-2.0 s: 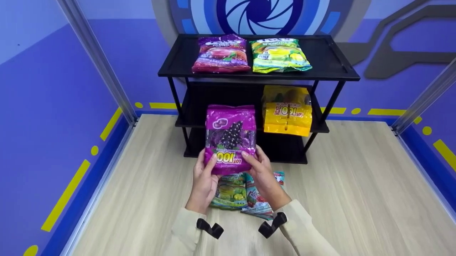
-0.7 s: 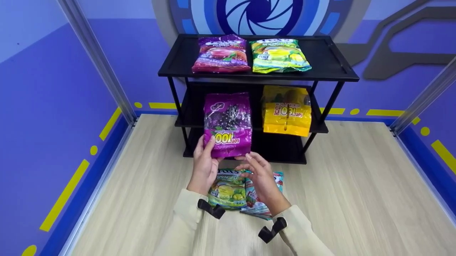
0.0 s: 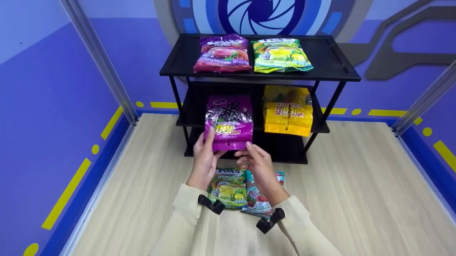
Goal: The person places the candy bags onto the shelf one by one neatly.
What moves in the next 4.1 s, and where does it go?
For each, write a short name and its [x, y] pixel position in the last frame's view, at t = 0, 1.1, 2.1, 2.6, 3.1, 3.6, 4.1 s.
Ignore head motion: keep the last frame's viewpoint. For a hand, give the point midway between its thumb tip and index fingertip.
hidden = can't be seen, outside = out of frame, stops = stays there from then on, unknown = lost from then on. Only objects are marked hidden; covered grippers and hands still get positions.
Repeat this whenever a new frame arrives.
purple Lot 100 candy bag: [229, 122] [229, 121] [232, 117] [232, 115] [231, 112] [231, 110] [231, 107]
left hand: [216, 131] [215, 146] [220, 141] [221, 139] [222, 136] [223, 134] [223, 132]
right hand: [247, 149] [247, 148] [252, 142] [251, 138] [250, 136] [248, 134] [249, 132]

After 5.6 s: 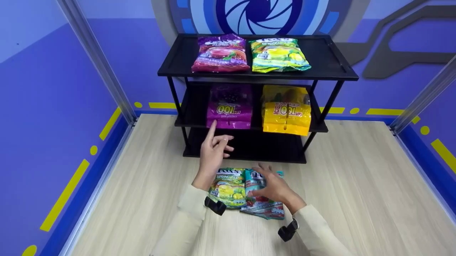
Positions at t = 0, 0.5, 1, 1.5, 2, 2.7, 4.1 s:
left hand: [223, 131] [222, 131] [222, 132] [230, 140] [248, 161] [258, 175] [261, 179]
right hand: [252, 182] [256, 190] [256, 190] [258, 190] [261, 190] [265, 190] [290, 184]

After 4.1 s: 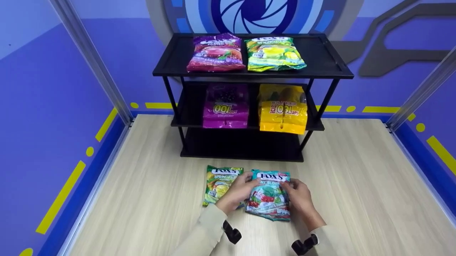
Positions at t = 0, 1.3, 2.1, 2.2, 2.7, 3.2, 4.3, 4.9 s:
teal Fox's candy bag: [269, 195] [271, 175] [266, 168] [265, 168] [266, 169] [268, 170] [268, 165] [270, 164]
right hand: [287, 183] [288, 168] [281, 176] [280, 178] [282, 181] [283, 180] [284, 174] [289, 177]

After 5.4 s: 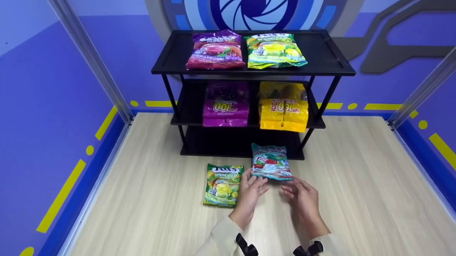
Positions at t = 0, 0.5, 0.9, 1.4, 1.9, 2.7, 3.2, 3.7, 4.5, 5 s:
teal Fox's candy bag: [271, 161] [271, 160] [270, 156] [269, 155] [268, 151] [268, 147] stops
left hand: [258, 176] [257, 175] [256, 172] [257, 172] [256, 168] [257, 163] [257, 163] [257, 163] [256, 165] [252, 163]
right hand: [296, 181] [293, 177] [291, 174] [291, 173] [289, 170] [289, 167] [289, 166] [289, 165] [289, 166] [285, 167]

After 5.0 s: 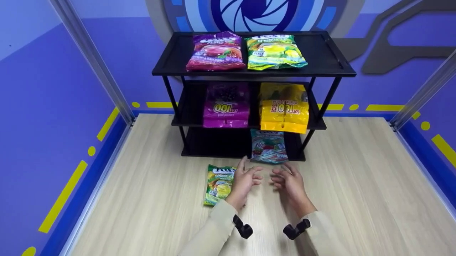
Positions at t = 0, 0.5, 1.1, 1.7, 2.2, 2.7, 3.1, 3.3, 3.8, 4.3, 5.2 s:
left hand: [253, 164] [244, 165] [237, 174] [235, 181] [233, 180] [230, 178] [229, 177] [230, 177] [221, 174] [212, 175] [216, 178]
right hand: [285, 169] [282, 171] [276, 171] [265, 179] [251, 185] [243, 192] [238, 193] [239, 193] [239, 192] [239, 188] [240, 186]

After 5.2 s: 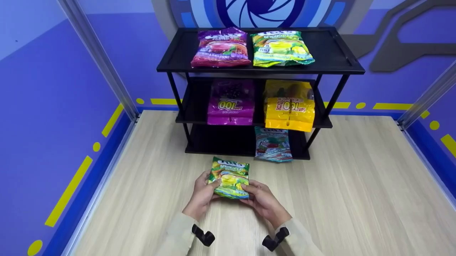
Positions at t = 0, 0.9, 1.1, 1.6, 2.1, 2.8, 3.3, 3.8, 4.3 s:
green and yellow Fox's candy bag: [229, 178] [230, 158] [231, 158] [230, 157] [229, 158] [230, 158] [230, 157] [230, 155] [229, 152]
left hand: [220, 176] [220, 159] [220, 158] [221, 158] [216, 166] [215, 174] [217, 176] [217, 174] [217, 169]
right hand: [244, 184] [250, 175] [250, 175] [251, 174] [251, 174] [249, 177] [249, 178] [248, 175] [246, 173]

